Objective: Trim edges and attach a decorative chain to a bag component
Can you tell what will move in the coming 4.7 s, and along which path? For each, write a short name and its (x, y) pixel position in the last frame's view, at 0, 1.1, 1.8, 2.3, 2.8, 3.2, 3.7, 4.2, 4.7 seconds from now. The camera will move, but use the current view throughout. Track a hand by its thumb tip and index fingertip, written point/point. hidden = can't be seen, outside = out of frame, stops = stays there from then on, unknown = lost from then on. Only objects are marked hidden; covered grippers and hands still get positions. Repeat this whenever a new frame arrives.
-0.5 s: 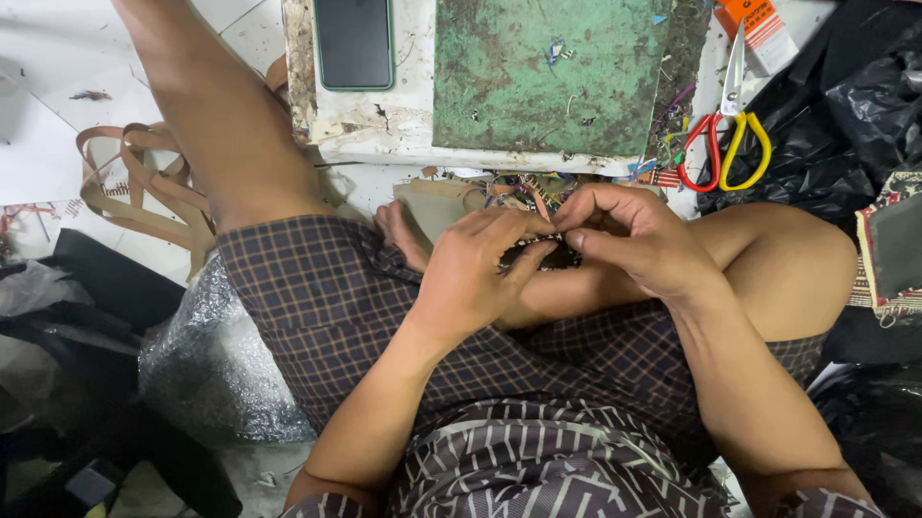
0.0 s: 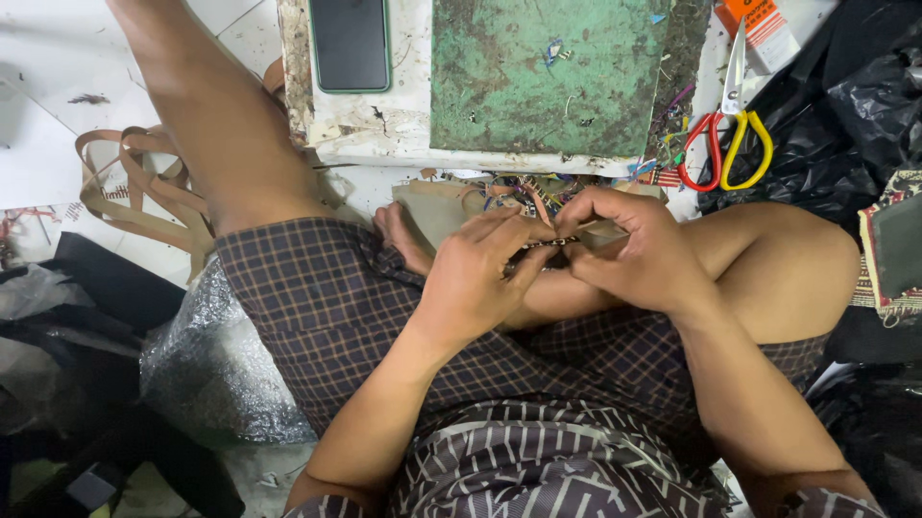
black and cream patterned woven bag piece: (545, 248) (546, 248) (576, 228) (591, 223) (554, 235) (544, 233) (557, 242) (582, 226) (588, 230)
left hand: (550, 248)/(557, 232) (546, 244)/(549, 235) (543, 222)/(549, 210) (545, 223)/(559, 216) (549, 237)/(565, 230) (546, 240)/(560, 233) (545, 234)/(560, 231) (540, 217)/(549, 213) (534, 213)/(543, 218)
right hand: (572, 252)/(565, 238) (560, 246)/(563, 239) (565, 235)/(563, 213) (574, 228)/(564, 217) (568, 241)/(562, 232) (562, 248)/(559, 233) (551, 233)/(558, 226) (557, 223)/(560, 215) (552, 227)/(557, 217)

